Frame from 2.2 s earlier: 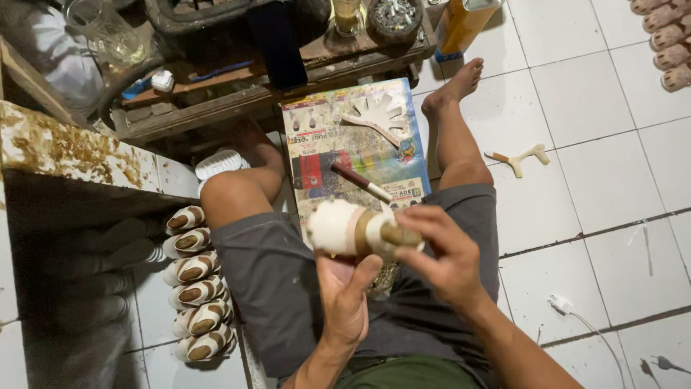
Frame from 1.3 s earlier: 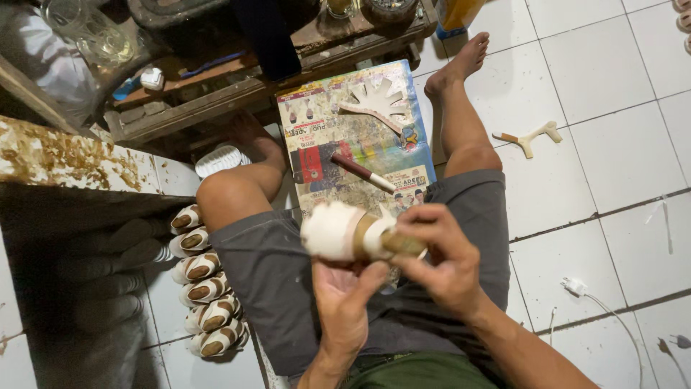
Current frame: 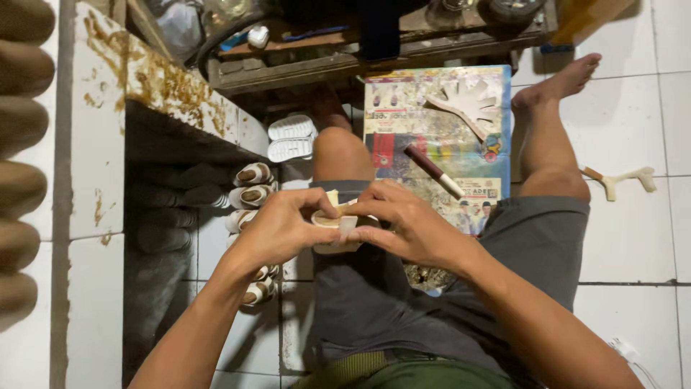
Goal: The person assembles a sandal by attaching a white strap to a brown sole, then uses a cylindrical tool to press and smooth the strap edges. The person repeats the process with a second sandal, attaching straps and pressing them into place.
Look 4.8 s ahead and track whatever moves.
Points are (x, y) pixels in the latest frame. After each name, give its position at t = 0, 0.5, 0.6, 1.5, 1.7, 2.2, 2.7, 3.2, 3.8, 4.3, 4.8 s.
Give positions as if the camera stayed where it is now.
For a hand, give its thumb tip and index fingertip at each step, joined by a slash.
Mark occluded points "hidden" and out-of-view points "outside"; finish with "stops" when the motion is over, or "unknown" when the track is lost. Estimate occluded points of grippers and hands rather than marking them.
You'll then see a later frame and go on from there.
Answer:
white strapped sandal on a brown last: (343, 221) (349, 213) (352, 215) (354, 211) (360, 217) (364, 231) (364, 230) (391, 206) (406, 191) (404, 220) (382, 206)
left hand: (337, 237)/(330, 225) (347, 221)/(339, 213) (347, 222)/(339, 214) (349, 234)/(344, 210) (350, 245)/(341, 213) (351, 253)/(349, 229) (354, 256)/(341, 243) (359, 228)/(364, 226) (359, 224)/(408, 209) (373, 237)/(414, 234) (367, 239)/(352, 225)
right hand: (357, 233)/(349, 208) (353, 198)/(352, 191) (359, 186)/(348, 180) (353, 227)/(356, 166) (352, 240)/(363, 165) (355, 251)/(369, 218) (358, 218)/(358, 208) (397, 197)/(380, 166) (388, 152)/(383, 154) (393, 199)/(413, 181) (396, 221)/(386, 171)

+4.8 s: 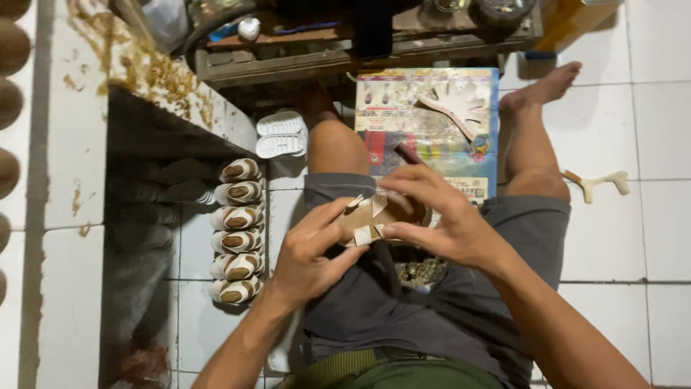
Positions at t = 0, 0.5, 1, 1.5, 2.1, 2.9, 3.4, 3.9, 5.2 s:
white strapped sandal on a brown last: (376, 220) (357, 217) (358, 226) (358, 226) (412, 190) (385, 188) (354, 187) (341, 191) (350, 219)
left hand: (360, 251)/(346, 238) (347, 243)/(332, 232) (347, 250)/(337, 236) (350, 251)/(338, 237) (391, 236)/(361, 174) (373, 214)/(366, 175) (352, 173)/(349, 151) (318, 180)/(331, 158) (314, 215)/(348, 168)
right hand: (390, 236)/(381, 186) (352, 201)/(349, 192) (374, 229)/(353, 214) (375, 249)/(359, 224) (431, 215)/(411, 188) (401, 218)/(409, 171) (382, 191)/(375, 155) (364, 181)/(361, 137) (387, 197)/(370, 182)

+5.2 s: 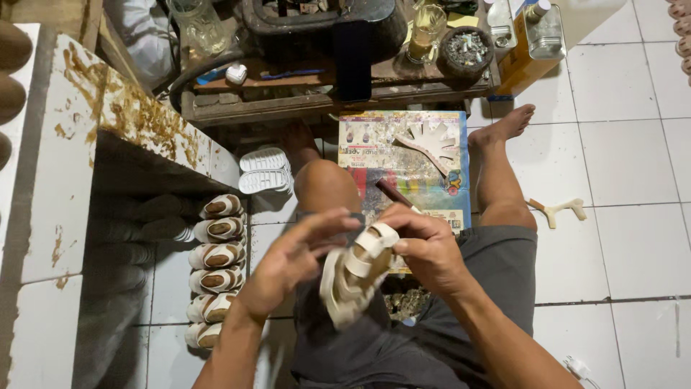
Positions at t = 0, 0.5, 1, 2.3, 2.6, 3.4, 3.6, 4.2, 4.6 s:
white strapped sandal on a brown last: (357, 270) (361, 245) (383, 251) (351, 266) (314, 242) (330, 210) stops
maroon and white cylindrical tool: (402, 201) (402, 201) (402, 201) (403, 201) (408, 195) (350, 242) (357, 245) (390, 240) (384, 256)
left hand: (328, 272)/(354, 219) (353, 251)/(346, 216) (392, 247)/(376, 217) (312, 232)/(355, 211) (273, 220)/(325, 212) (322, 186)/(331, 177) (323, 186)/(322, 171) stops
right hand: (394, 247)/(375, 231) (389, 299)/(396, 242) (400, 297)/(423, 252) (401, 218)/(412, 182) (416, 197)/(407, 191) (356, 250)/(347, 226) (362, 249)/(353, 226) (381, 244)/(376, 220) (381, 255)/(375, 233)

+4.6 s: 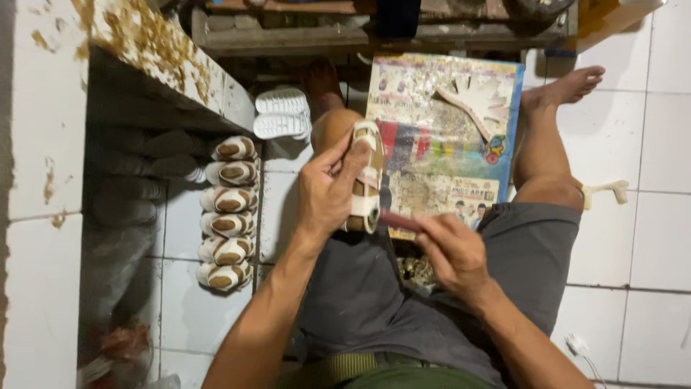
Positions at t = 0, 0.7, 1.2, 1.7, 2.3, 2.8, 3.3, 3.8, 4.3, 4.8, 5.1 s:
white strapped sandal on a brown last: (364, 177) (364, 174) (354, 178) (359, 181) (361, 185) (367, 187) (372, 187) (363, 186) (356, 180) (377, 204) (373, 203)
maroon and white cylindrical tool: (410, 225) (385, 217) (393, 217) (401, 218) (424, 199) (392, 190) (405, 193) (409, 191) (437, 183) (404, 198) (436, 196)
left hand: (365, 149)/(361, 129) (355, 147)/(363, 131) (338, 144)/(360, 155) (342, 147)/(364, 158) (350, 157)/(358, 142) (354, 145)/(370, 173) (364, 144)/(376, 162) (348, 141)/(364, 171) (335, 143)/(358, 147) (396, 224)/(401, 161) (392, 222)/(392, 155)
right hand: (416, 231)/(414, 206) (396, 227)/(394, 203) (397, 226)/(395, 202) (399, 227)/(401, 203) (428, 215)/(422, 190) (401, 202)/(400, 177) (415, 205)/(414, 179) (408, 198)/(407, 174) (433, 198)/(433, 175) (411, 211)/(412, 181) (431, 210)/(430, 182)

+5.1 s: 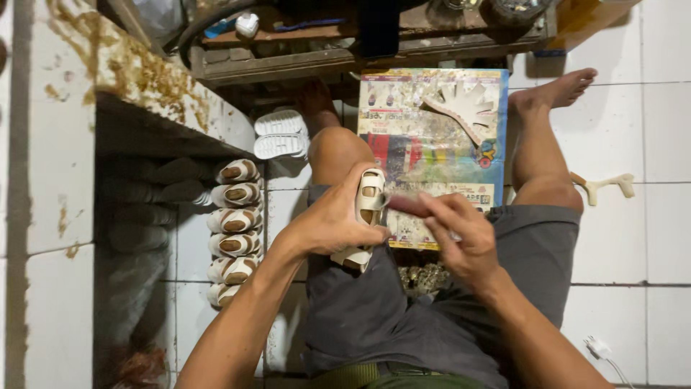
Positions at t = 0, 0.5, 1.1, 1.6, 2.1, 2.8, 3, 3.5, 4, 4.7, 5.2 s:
white strapped sandal on a brown last: (364, 217) (365, 218) (362, 218) (360, 220) (362, 180) (360, 182) (355, 180) (353, 183) (351, 185) (366, 203) (359, 208)
maroon and white cylindrical tool: (419, 207) (394, 210) (403, 215) (385, 214) (399, 201) (412, 192) (407, 190) (412, 191) (368, 205) (387, 210) (417, 206)
left hand: (383, 235)/(379, 170) (381, 239)/(384, 176) (376, 240)/(384, 178) (375, 240)/(385, 179) (380, 215)/(382, 141) (374, 216)/(376, 147) (370, 213)/(371, 145) (368, 214)/(370, 149) (365, 223)/(369, 158) (376, 227)/(377, 167) (373, 227)/(378, 174)
right hand: (420, 221)/(416, 194) (413, 224)/(408, 201) (404, 225)/(400, 201) (399, 227)/(395, 207) (408, 215)/(407, 188) (411, 203)/(410, 179) (410, 197)/(405, 174) (409, 201)/(407, 176) (392, 208)/(386, 186) (407, 217)/(405, 190) (419, 211)/(416, 184)

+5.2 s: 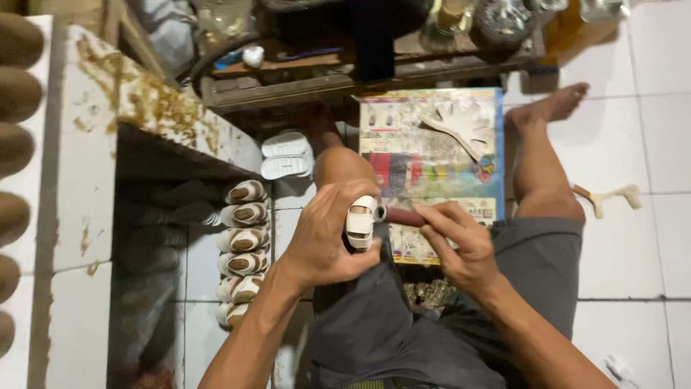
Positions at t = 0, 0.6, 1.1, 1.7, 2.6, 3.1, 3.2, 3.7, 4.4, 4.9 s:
white strapped sandal on a brown last: (361, 223) (372, 214) (368, 201) (365, 232) (371, 251) (368, 249) (371, 245) (364, 246) stops
maroon and white cylindrical tool: (416, 219) (398, 202) (407, 223) (411, 202) (423, 264) (428, 288) (414, 284) (429, 268) (429, 270) (430, 275)
left hand: (375, 240)/(376, 190) (387, 231)/(385, 175) (385, 228)/(381, 168) (391, 261)/(378, 194) (372, 223)/(377, 216) (366, 221)/(376, 221) (369, 221)/(378, 222) (366, 222)/(371, 215) (363, 221)/(372, 214) (356, 224)/(369, 215)
right hand: (418, 224)/(414, 198) (416, 224)/(415, 198) (411, 228)/(410, 203) (414, 212)/(409, 193) (426, 280)/(425, 254) (430, 294)/(423, 273) (426, 287)/(420, 269) (437, 276)/(431, 253) (434, 276)/(428, 254) (433, 284)/(426, 259)

